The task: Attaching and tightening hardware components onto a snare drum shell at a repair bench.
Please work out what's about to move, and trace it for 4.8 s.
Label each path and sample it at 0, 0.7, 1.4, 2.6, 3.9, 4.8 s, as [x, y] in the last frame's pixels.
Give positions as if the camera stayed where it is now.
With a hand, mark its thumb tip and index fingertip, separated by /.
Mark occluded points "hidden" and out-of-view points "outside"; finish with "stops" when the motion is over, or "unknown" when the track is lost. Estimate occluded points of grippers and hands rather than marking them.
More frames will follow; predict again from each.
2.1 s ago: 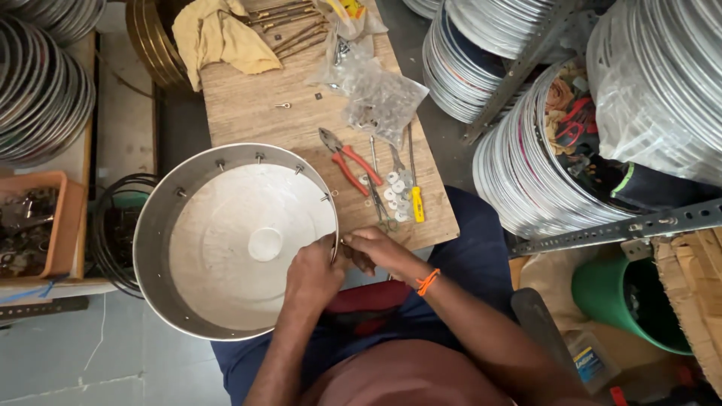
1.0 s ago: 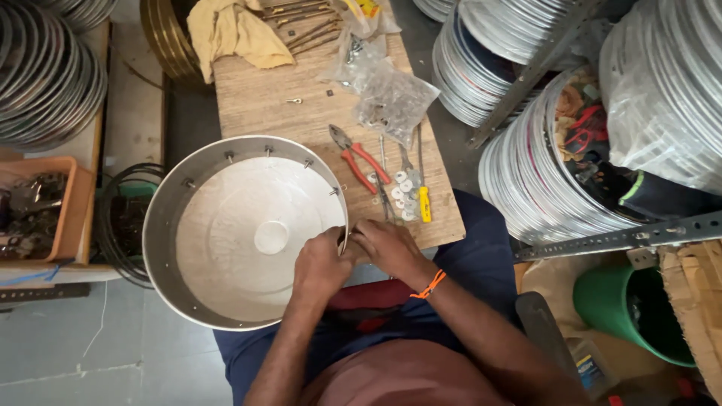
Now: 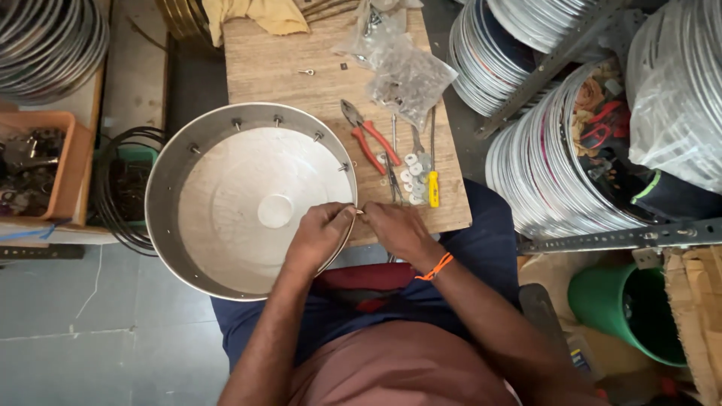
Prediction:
metal snare drum shell: [252, 202] [253, 203] [250, 199] [268, 195] [258, 195] [258, 195]
small steel eye bolt: [359, 211] [358, 211] [359, 208] [349, 154] stops
left hand: [352, 211]/[354, 215] [348, 207]/[355, 218] [346, 203]/[351, 224] [328, 273]/[323, 258] [362, 323]/[360, 327] [381, 258]/[375, 256]
right hand: [365, 214]/[369, 220] [363, 215]/[366, 222] [369, 221]/[371, 210] [412, 175]/[409, 170] [424, 179]/[429, 167] [417, 108]/[403, 99]

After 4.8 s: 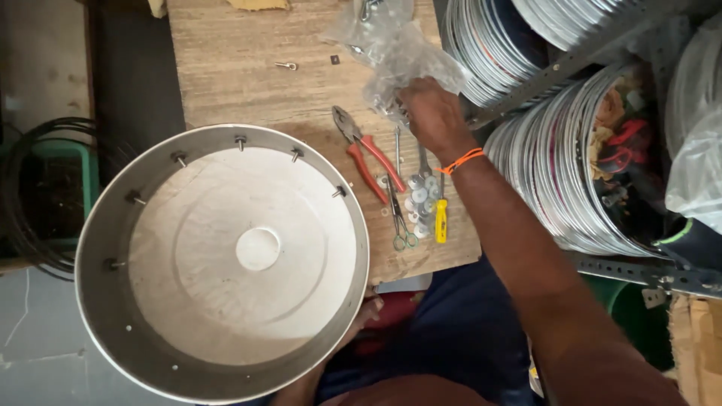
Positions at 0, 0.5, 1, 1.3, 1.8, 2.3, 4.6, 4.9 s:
small steel eye bolt: hidden hidden [427, 157] [435, 221] [401, 321] [381, 328] [407, 337] [413, 281]
left hand: [377, 300]/[369, 296] [379, 305]/[374, 298] [403, 338]/[400, 333] [391, 405]/[389, 395] [405, 348]/[398, 321] [377, 343]/[375, 331] [400, 355]/[389, 331] [401, 361]/[386, 341]
right hand: [416, 111]/[399, 100] [412, 106]/[400, 100] [439, 156]/[437, 149] [449, 227]/[443, 217] [416, 301]/[409, 294] [397, 316]/[391, 307] unknown

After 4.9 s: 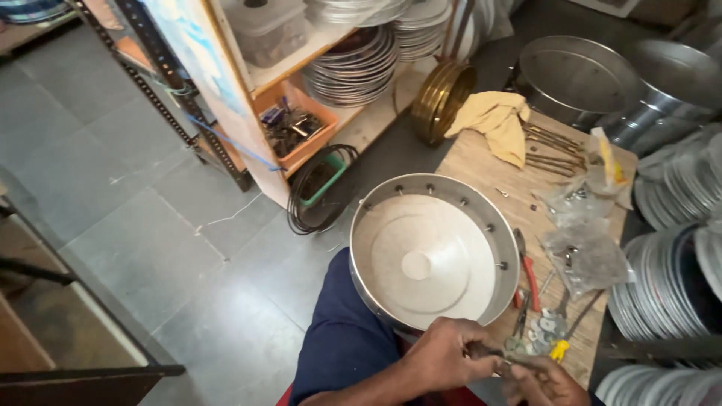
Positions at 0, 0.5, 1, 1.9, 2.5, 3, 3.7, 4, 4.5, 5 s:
small steel eye bolt: [504, 360] [502, 355] [497, 358] [490, 359] hidden hidden hidden hidden [539, 362] [535, 360]
small square metal nut: hidden hidden hidden [479, 349] [457, 325] [447, 308] [449, 317] [458, 330] hidden hidden
small round washer: hidden hidden hidden hidden hidden hidden [539, 328] [538, 330] [515, 350] [506, 347]
left hand: [497, 367]/[488, 353] [492, 355]/[488, 352] [489, 359]/[481, 354] [474, 352]/[473, 352] [456, 322]/[460, 333] [444, 299]/[449, 312] [448, 311]/[452, 325] [458, 325]/[461, 339] [499, 351]/[503, 348] [496, 346]/[493, 350]
right hand: [523, 372]/[519, 361] [514, 368]/[516, 353] [509, 374]/[508, 361] [492, 367]/[491, 360] [508, 352]/[507, 340] [544, 334]/[548, 331] [537, 332]/[548, 327] [534, 329]/[541, 329] [520, 358]/[519, 359] [527, 363]/[515, 342]

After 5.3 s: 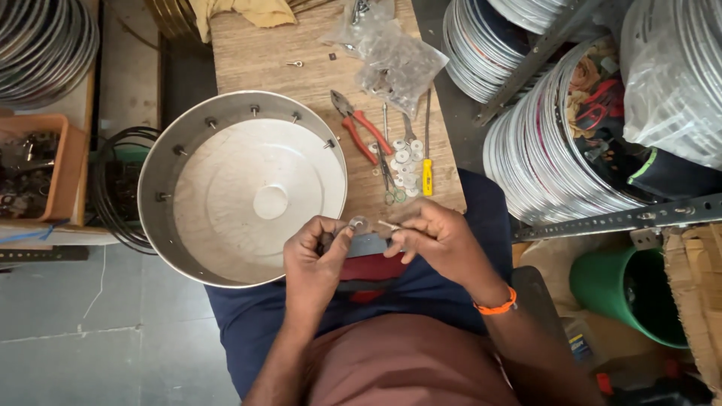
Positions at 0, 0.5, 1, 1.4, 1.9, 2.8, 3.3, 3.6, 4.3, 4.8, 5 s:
small steel eye bolt: [389, 226] [378, 228] [383, 210] [361, 188] [356, 189] [357, 194] stops
small square metal nut: hidden hidden hidden [272, 225] [303, 190] [341, 188] hidden hidden hidden hidden hidden
small round washer: [358, 224] [366, 228] [386, 210] [364, 189] [360, 189] hidden hidden hidden hidden hidden hidden
left hand: [350, 230]/[351, 235] [357, 234]/[352, 239] [351, 239]/[350, 234] [275, 228]/[282, 210] [302, 188]/[308, 191] [342, 194]/[342, 186] [345, 197]/[342, 196] stops
right hand: [400, 234]/[393, 219] [385, 236]/[388, 227] [391, 214]/[390, 210] [369, 191]/[370, 188] [363, 194]/[367, 191] [362, 197]/[367, 194] [362, 196]/[363, 192] [361, 195]/[359, 190] [362, 190]/[369, 206] [363, 192]/[368, 201] [363, 193]/[367, 200]

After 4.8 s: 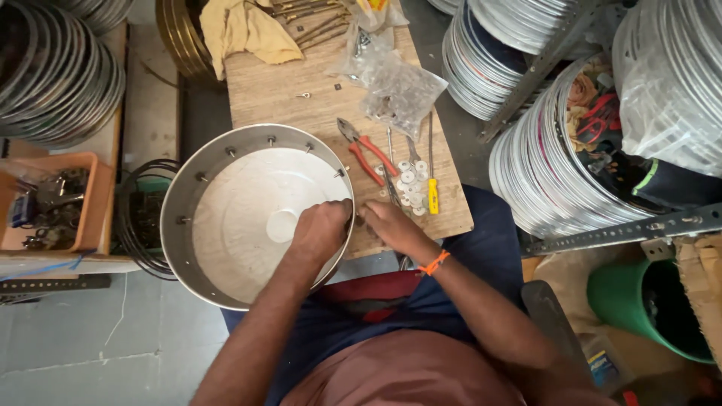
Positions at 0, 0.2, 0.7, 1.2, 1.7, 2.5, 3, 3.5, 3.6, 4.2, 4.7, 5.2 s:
small steel eye bolt: [358, 214] [356, 217] [349, 218] [346, 220] [334, 224] [305, 234] [301, 243] [302, 243] [298, 243] [303, 236] stops
small square metal nut: hidden hidden hidden [336, 216] [329, 218] [313, 229] [311, 232] [309, 236] [309, 237] [315, 229] hidden hidden
left hand: [342, 221]/[345, 216] [343, 218]/[344, 215] [342, 219]/[344, 215] [326, 219]/[344, 204] [327, 211]/[341, 207] [330, 204]/[338, 199] [338, 210]/[336, 206] [332, 204]/[338, 205] [329, 199]/[335, 199] [334, 217]/[337, 215] [349, 239]/[342, 229] [346, 238]/[344, 230]

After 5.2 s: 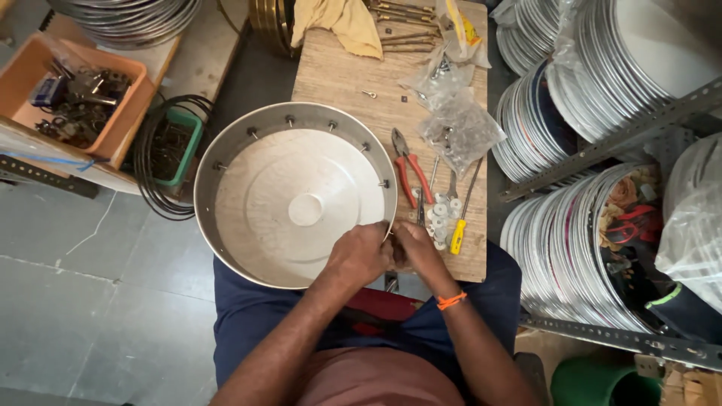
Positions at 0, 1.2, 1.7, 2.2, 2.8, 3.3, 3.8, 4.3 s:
small steel eye bolt: [391, 232] [402, 227] [403, 228] [407, 231] [425, 206] stops
left hand: [386, 243]/[385, 235] [391, 233]/[388, 226] [385, 246]/[384, 221] [386, 248]/[388, 226] [372, 237]/[364, 214] [354, 281]/[348, 274] [379, 318]/[389, 303] [346, 280]/[356, 262]
right hand: [395, 224]/[392, 237] [393, 229]/[393, 236] [392, 227]/[393, 238] [395, 226]/[392, 239] [419, 225]/[406, 231] [466, 239]/[468, 234] [456, 210]/[461, 203] [460, 146]/[453, 137]

